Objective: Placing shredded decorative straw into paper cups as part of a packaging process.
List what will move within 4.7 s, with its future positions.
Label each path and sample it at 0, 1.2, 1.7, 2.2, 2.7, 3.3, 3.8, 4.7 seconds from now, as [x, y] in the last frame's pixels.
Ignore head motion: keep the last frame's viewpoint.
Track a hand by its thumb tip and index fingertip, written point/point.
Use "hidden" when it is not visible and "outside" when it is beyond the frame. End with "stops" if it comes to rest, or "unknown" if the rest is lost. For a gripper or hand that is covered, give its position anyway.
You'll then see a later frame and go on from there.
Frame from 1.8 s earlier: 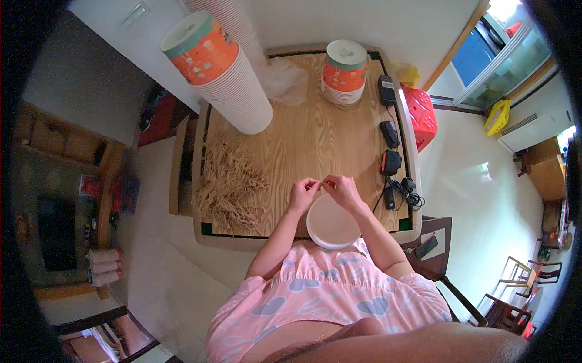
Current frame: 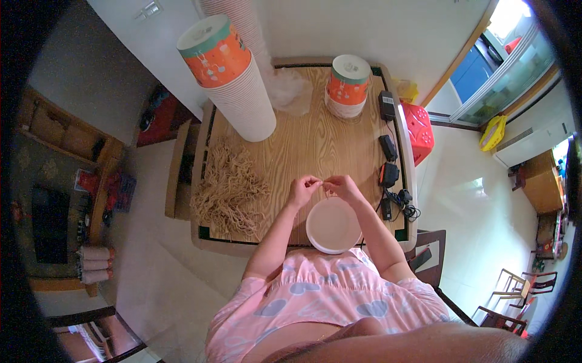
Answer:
orange paper cup with white interior: [333, 225] [333, 224] [332, 224] [332, 225] [333, 225] [320, 227] stops
piece of tan twine: [323, 183] [325, 187] [324, 186] [324, 186] [325, 185] [322, 193] [325, 198] [318, 212]
left hand: [320, 183]/[319, 182] [324, 186]/[323, 185] [320, 181]/[320, 181] [319, 183]/[317, 181] [323, 180]/[321, 179] [313, 185]/[314, 183] [319, 192]/[319, 194] [317, 208]/[316, 206]
right hand: [325, 184]/[325, 187] [327, 180]/[328, 181] [325, 191]/[327, 191] [325, 187]/[326, 188] [326, 183]/[326, 186] [328, 197]/[328, 199] [330, 202]/[332, 199] [326, 219]/[323, 214]

